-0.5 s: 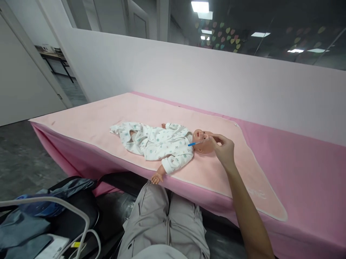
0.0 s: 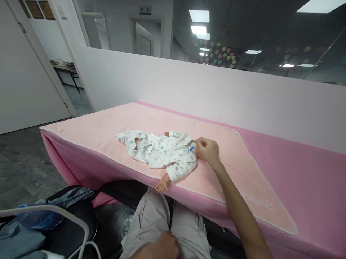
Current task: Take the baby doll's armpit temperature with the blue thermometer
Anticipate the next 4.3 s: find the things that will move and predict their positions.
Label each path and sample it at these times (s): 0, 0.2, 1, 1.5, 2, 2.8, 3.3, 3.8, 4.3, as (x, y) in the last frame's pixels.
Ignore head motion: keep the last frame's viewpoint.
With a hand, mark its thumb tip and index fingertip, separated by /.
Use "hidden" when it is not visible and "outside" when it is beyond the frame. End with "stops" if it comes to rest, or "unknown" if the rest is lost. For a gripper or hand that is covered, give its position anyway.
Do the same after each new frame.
blue-tipped thermometer: (194, 147) (195, 148) (214, 154) (201, 165) (198, 162) hidden hidden hidden hidden
right hand: (197, 141)/(197, 148) (199, 139)/(199, 148) (210, 144)/(202, 156) (200, 169)/(200, 167) (196, 169)/(197, 171) (190, 148)/(188, 146) stops

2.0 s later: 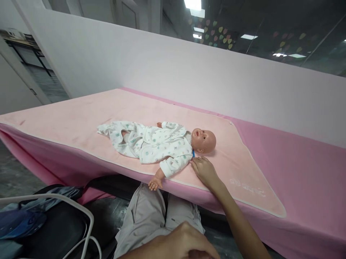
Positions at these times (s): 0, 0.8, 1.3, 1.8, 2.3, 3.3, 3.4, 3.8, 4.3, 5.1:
right hand: (192, 162)/(192, 163) (185, 140)/(183, 138) (185, 139)/(183, 138) (185, 139)/(181, 139) (184, 139)/(180, 137) (185, 139)/(182, 135) (185, 139)/(182, 135) stops

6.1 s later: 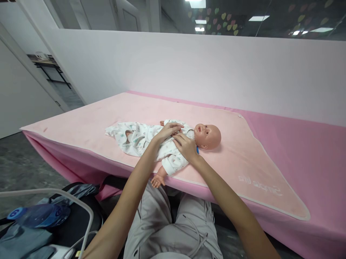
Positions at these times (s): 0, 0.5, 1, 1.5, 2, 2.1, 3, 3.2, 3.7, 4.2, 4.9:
left hand: (182, 128)/(184, 128) (178, 129)/(180, 132) (173, 141)/(176, 135) (174, 140)/(175, 130) (173, 140)/(174, 133) (173, 140)/(174, 133) (170, 141)/(173, 136) (169, 141)/(173, 136) (169, 139)/(174, 137) (172, 141)/(174, 137) (159, 143)/(160, 139)

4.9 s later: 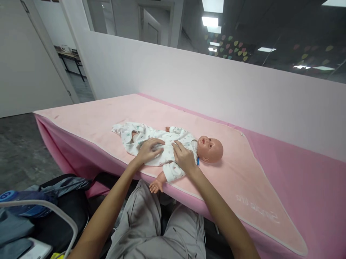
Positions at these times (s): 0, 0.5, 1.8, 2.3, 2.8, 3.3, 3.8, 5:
blue-tipped thermometer: (198, 163) (198, 163) hidden (244, 153) (203, 174) (201, 168) (200, 165) (200, 165)
left hand: (164, 148)/(165, 145) (163, 146)/(164, 144) (162, 146)/(163, 144) (162, 146)/(164, 145) (162, 147)/(164, 145) (163, 147)/(163, 144) (176, 137)/(177, 136) (188, 143)/(190, 142)
right hand: (177, 150)/(172, 144) (198, 171)/(198, 166) unknown

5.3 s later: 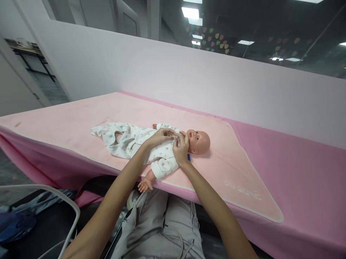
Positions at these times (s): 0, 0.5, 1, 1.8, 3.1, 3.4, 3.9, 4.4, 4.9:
left hand: (175, 138)/(177, 135) (175, 137)/(177, 132) (176, 138)/(175, 133) (176, 138)/(178, 135) (162, 141)/(164, 141) (162, 143)/(162, 142) (164, 141)/(165, 140) (165, 142)/(165, 142) (151, 146)/(152, 145)
right hand: (178, 140)/(174, 135) (177, 139)/(173, 136) (177, 138)/(174, 136) (179, 140)/(176, 136) (178, 141)/(173, 137) (177, 142)/(173, 137) (171, 143)/(168, 142) stops

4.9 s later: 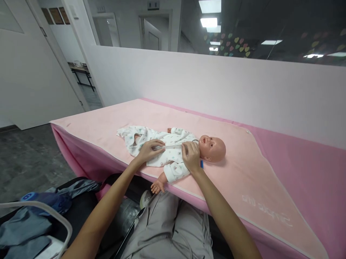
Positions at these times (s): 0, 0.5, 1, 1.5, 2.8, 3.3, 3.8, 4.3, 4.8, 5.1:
blue-tipped thermometer: (202, 165) (202, 165) (202, 165) (202, 165) (202, 165) (202, 170) (203, 176) (209, 159) (210, 166) (216, 160)
left hand: (165, 149)/(165, 148) (161, 147)/(165, 147) (161, 147)/(162, 145) (163, 148)/(164, 146) (166, 149)/(167, 149) (161, 147)/(161, 147) (187, 130)/(188, 130) (192, 142)/(193, 139) (190, 143)/(192, 143) (190, 140)/(191, 142)
right hand: (184, 146)/(181, 147) (184, 146)/(181, 146) (184, 145)/(182, 146) (185, 145)/(182, 146) (185, 145)/(182, 146) (184, 146)/(181, 146) (204, 185)/(202, 176) (211, 159)/(209, 158) (202, 158)/(202, 171) (202, 155)/(202, 166)

